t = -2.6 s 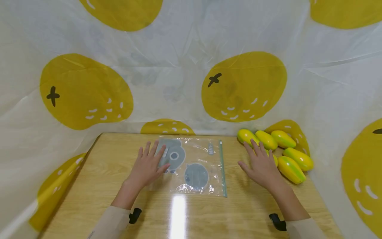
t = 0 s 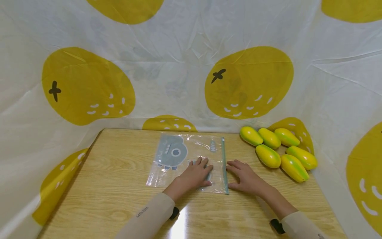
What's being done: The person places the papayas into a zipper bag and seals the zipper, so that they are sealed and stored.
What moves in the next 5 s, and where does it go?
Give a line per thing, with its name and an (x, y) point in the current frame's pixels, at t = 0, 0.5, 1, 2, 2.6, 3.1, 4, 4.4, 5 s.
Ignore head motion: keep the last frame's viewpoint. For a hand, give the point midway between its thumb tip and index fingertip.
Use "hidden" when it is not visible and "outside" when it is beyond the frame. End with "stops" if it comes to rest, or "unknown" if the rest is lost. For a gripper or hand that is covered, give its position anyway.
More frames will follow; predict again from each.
left hand: (217, 176) (216, 176) (216, 175) (226, 165) (227, 166) (226, 168) (224, 167) (222, 169) (221, 169)

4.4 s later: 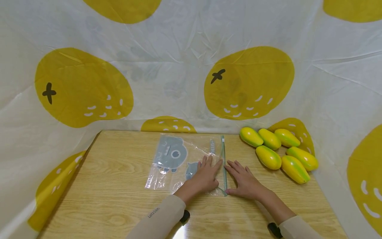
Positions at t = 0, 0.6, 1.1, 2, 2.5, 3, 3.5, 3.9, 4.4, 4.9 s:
left hand: (223, 170) (221, 170) (223, 173) (225, 176) stops
right hand: (229, 179) (229, 179) (230, 177) (229, 169) stops

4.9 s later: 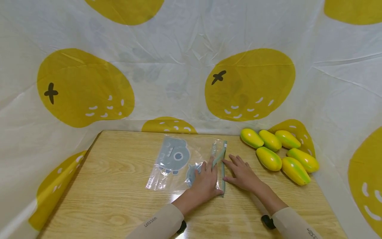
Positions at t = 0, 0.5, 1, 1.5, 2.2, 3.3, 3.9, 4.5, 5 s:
clear zipper bag with blue print: (190, 165) (189, 164) (189, 164) (187, 164) (185, 163) hidden (184, 163) stops
yellow-green papaya: (269, 159) (269, 159) (269, 159) (269, 159) (269, 159) (267, 159) (265, 160) (263, 157) (249, 154)

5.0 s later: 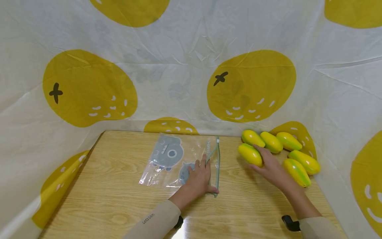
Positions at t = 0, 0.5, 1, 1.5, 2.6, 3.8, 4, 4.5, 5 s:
yellow-green papaya: (250, 155) (232, 159) (224, 158) (218, 159) (204, 156) (199, 152) (196, 152) (191, 146) (191, 146)
left hand: (218, 176) (218, 177) (218, 177) (217, 177) (217, 173) (216, 174) (215, 173) (213, 173) (212, 172)
right hand: (257, 156) (239, 160) (231, 159) (228, 159) (219, 157) (216, 155) (214, 154) (226, 153) (256, 140)

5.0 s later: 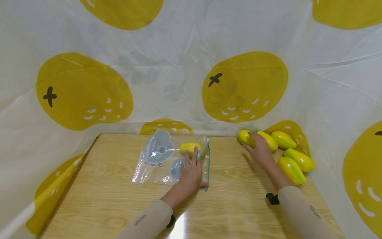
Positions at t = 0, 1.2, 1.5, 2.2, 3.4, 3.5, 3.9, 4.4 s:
yellow-green papaya: (247, 138) (244, 142) (243, 144) (233, 149) (211, 156) (209, 156) (203, 153) (200, 153)
right hand: (251, 140) (249, 142) (249, 145) (241, 150) (219, 155) (218, 155) (213, 155) (213, 154)

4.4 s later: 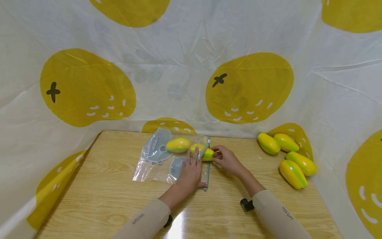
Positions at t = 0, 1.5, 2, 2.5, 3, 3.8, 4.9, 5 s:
yellow-green papaya: (202, 153) (194, 147) stops
yellow-green papaya: (293, 174) (293, 174) (293, 174) (293, 174) (293, 174) (291, 173) (285, 175) (285, 175)
right hand: (215, 155) (222, 153) (253, 153) (280, 158) (297, 167) (298, 172) (292, 175) (292, 175)

